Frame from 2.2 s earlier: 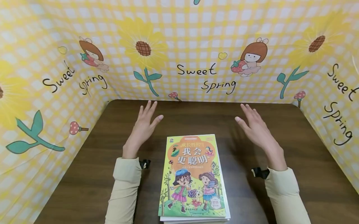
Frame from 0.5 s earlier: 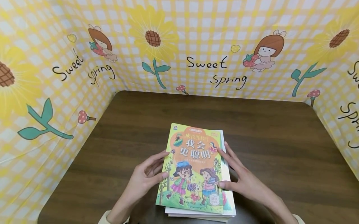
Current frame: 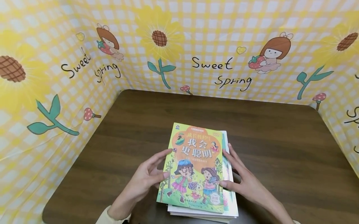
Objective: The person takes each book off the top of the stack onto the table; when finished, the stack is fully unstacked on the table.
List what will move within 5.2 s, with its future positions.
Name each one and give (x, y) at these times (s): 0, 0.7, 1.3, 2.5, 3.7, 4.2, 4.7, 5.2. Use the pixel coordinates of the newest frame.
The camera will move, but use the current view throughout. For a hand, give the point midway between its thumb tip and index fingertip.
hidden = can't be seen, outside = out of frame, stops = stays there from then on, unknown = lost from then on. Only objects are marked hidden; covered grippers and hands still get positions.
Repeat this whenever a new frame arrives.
yellow-green book with two girls: (194, 163) (158, 124) (141, 113) (146, 108) (149, 105) stops
teal book with butterfly: (230, 187) (230, 187) (230, 187) (230, 187) (230, 187) (203, 167) (201, 166) (201, 164)
left hand: (165, 161) (132, 124) (121, 109) (127, 107) (173, 146) (173, 163) (171, 161) (171, 159)

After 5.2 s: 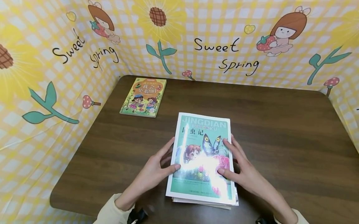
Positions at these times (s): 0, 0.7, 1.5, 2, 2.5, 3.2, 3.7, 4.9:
teal book with butterfly: (203, 155) (202, 154) (180, 132) (168, 98) (176, 93) (181, 99) stops
dark blue fantasy book: hidden (208, 165) (208, 165) (208, 165) (208, 165) (208, 165) (208, 165) (209, 154)
left hand: (172, 150) (171, 146) (151, 126) (141, 94) (154, 86) (160, 96) (171, 131) (178, 142)
right hand: (214, 153) (214, 153) (215, 155) (215, 155) (215, 155) (215, 156) (216, 155) (217, 145)

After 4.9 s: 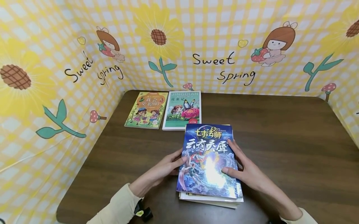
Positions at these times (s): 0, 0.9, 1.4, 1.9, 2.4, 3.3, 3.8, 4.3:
dark blue fantasy book: (208, 159) (208, 158) (209, 158) (217, 159) (224, 162) (243, 152) (249, 132) (245, 115)
left hand: (180, 151) (180, 148) (180, 147) (184, 153) (186, 155) stops

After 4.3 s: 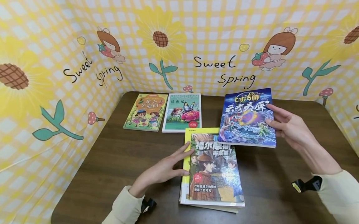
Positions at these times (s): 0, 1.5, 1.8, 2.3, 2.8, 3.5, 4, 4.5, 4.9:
dark blue fantasy book: (247, 118) (222, 108) (220, 109) (220, 111) stops
right hand: (259, 111) (227, 103) (225, 103) (230, 106) (231, 110) (222, 147) (218, 151) (221, 150) (222, 151)

